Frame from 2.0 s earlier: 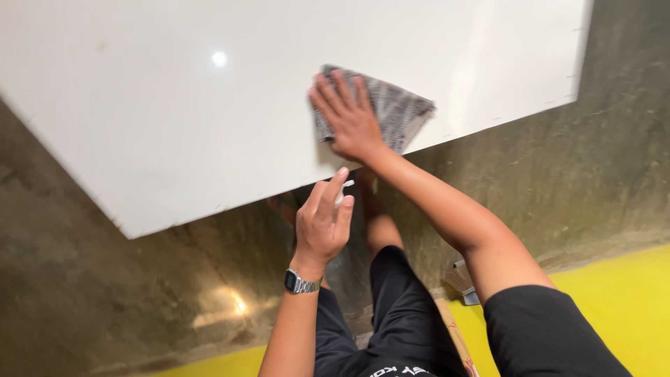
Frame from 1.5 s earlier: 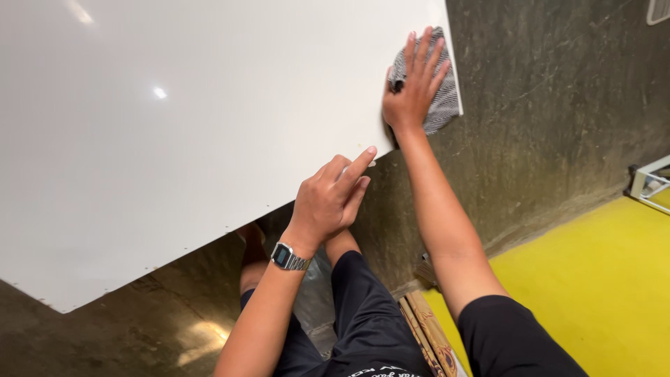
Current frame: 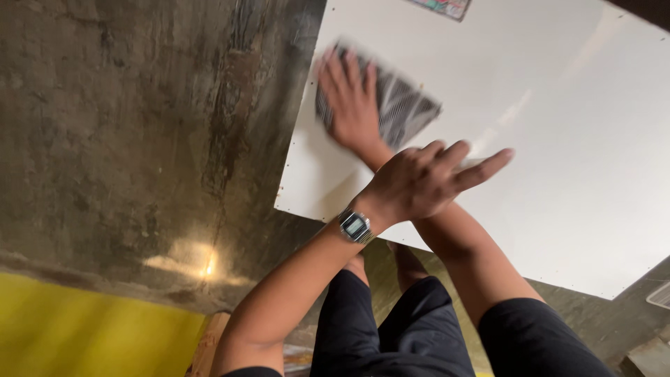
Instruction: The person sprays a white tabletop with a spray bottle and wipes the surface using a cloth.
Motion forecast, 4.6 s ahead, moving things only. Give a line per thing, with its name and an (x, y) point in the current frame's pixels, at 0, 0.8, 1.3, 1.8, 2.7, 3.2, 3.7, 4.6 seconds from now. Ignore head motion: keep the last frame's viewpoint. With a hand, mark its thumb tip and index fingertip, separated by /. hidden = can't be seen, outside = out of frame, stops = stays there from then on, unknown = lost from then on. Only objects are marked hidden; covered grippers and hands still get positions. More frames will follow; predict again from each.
grey striped cloth: (375, 98) (411, 111) (384, 86) (461, 106) (575, 135) (573, 268) (574, 133) (622, 201)
small white spray bottle: (461, 168) (507, 177) (494, 184) (544, 204) (606, 229) (621, 284) (617, 238) (628, 268)
left hand: (456, 163)/(509, 153) (504, 170)/(559, 166) (491, 189)/(540, 170) (546, 214)/(595, 196) (596, 235)/(632, 217) (614, 290)/(649, 279) (611, 243)/(642, 223) (620, 270)/(653, 255)
right hand: (329, 113)/(318, 69) (364, 120)/(366, 72) (339, 99)/(326, 45) unknown

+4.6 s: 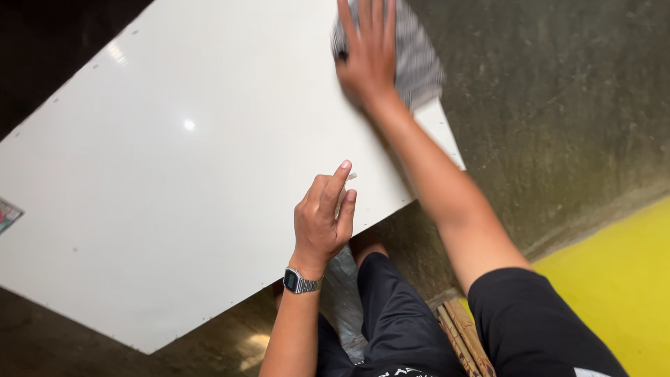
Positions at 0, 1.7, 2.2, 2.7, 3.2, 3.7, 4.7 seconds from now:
grey striped cloth: (393, 54) hidden (234, 182) (309, 48) (182, 234) (240, 73) (111, 147)
small white spray bottle: (342, 191) (216, 223) (135, 235) (137, 267) (77, 299) (96, 299) (41, 340)
left hand: (352, 189)/(345, 161) (232, 224)/(214, 201) (147, 237)/(118, 219) (152, 262)/(119, 249) (96, 292)/(53, 288) (114, 293)/(72, 287) (57, 332)/(13, 333)

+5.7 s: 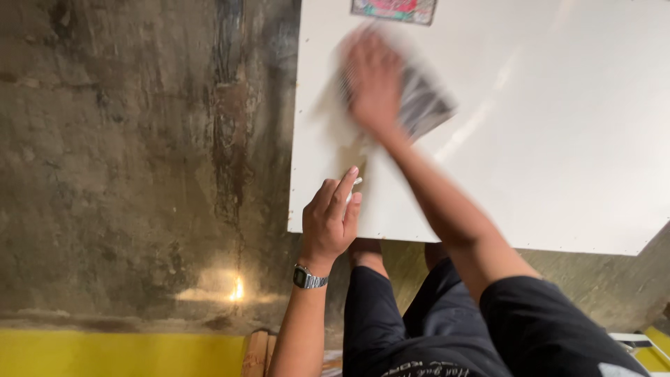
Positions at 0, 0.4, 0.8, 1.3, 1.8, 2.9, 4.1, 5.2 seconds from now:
grey striped cloth: (400, 89) (481, 152) (417, 97) (451, 112) (636, 200) (602, 160) (440, 44) (405, 115)
small white spray bottle: (350, 193) (377, 191) (397, 192) (496, 205) (658, 242) (642, 234) (423, 193) (383, 221)
left hand: (357, 193)/(353, 166) (384, 192)/(385, 166) (403, 194)/(406, 169) (493, 208)/(511, 184) (645, 247)/outside (632, 236)/(665, 218) (428, 194)/(433, 168) (386, 222)/(385, 200)
right hand: (360, 82)/(358, 40) (451, 155)/(438, 121) (370, 91)/(372, 54) (418, 110)/(416, 64) (624, 164)/(664, 158) (570, 148)/(603, 115) (370, 57)/(375, 19) (384, 122)/(366, 84)

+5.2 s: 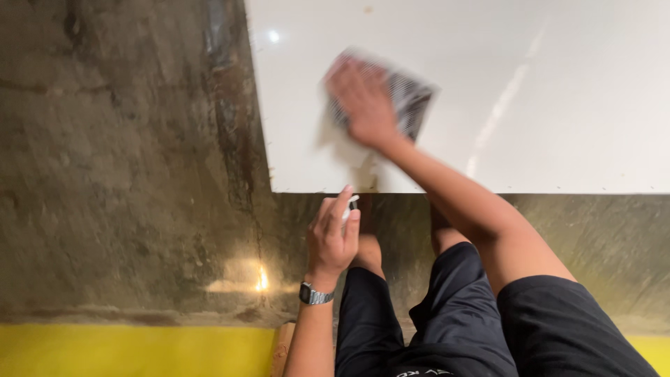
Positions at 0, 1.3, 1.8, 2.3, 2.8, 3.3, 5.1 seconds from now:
grey striped cloth: (381, 99) (626, 158) (631, 174) (635, 116) (402, 104) (510, 65) (600, 98)
small white spray bottle: (349, 208) (625, 187) outside (627, 181) (545, 141) (423, 160) (508, 194)
left hand: (354, 210)/(347, 187) (613, 195)/(660, 172) (664, 225)/outside (605, 183)/outside (534, 134)/(601, 121) (422, 162)/(445, 139) (507, 198)/(521, 173)
right hand: (362, 110)/(336, 72) (595, 126)/(651, 104) (609, 153)/(652, 138) (623, 79)/(663, 61) (370, 112)/(356, 77) (471, 46)/(491, 11) (582, 55)/(602, 41)

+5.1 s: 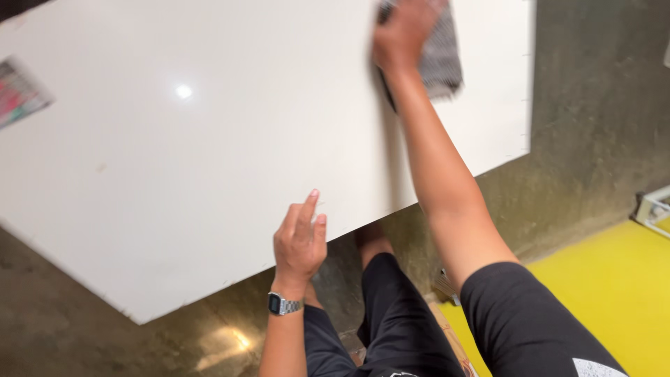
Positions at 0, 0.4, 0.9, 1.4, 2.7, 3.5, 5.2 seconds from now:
grey striped cloth: (424, 47) (385, 139) (270, 46) (475, 48) hidden hidden (333, 9)
small white spray bottle: (314, 214) (390, 186) (312, 181) (435, 151) (427, 150) (416, 155) (330, 153)
left hand: (321, 215)/(315, 190) (395, 188)/(391, 159) (323, 178)/(306, 151) (434, 157)/(446, 124) (429, 154)/(437, 120) (419, 157)/(424, 125) (338, 153)/(331, 122)
right hand: (382, 12)/outside (348, 157)/(327, 112) (230, 59)/(186, 9) (425, 18)/outside unknown

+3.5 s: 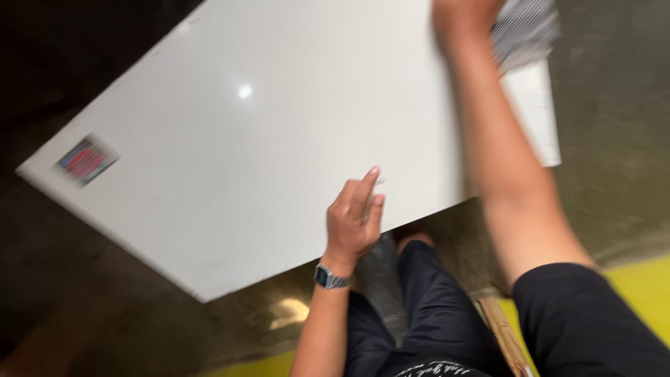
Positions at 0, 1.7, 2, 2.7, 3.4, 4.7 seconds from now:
grey striped cloth: hidden (309, 40) (447, 68) (394, 88) (182, 199) (361, 103)
small white spray bottle: (372, 194) (294, 193) (367, 185) (303, 217) (134, 297) (320, 205)
left hand: (380, 193)/(374, 166) (305, 191)/(290, 167) (373, 187)/(370, 160) (313, 218)/(301, 198) (144, 290)/(117, 284) (326, 198)/(326, 197)

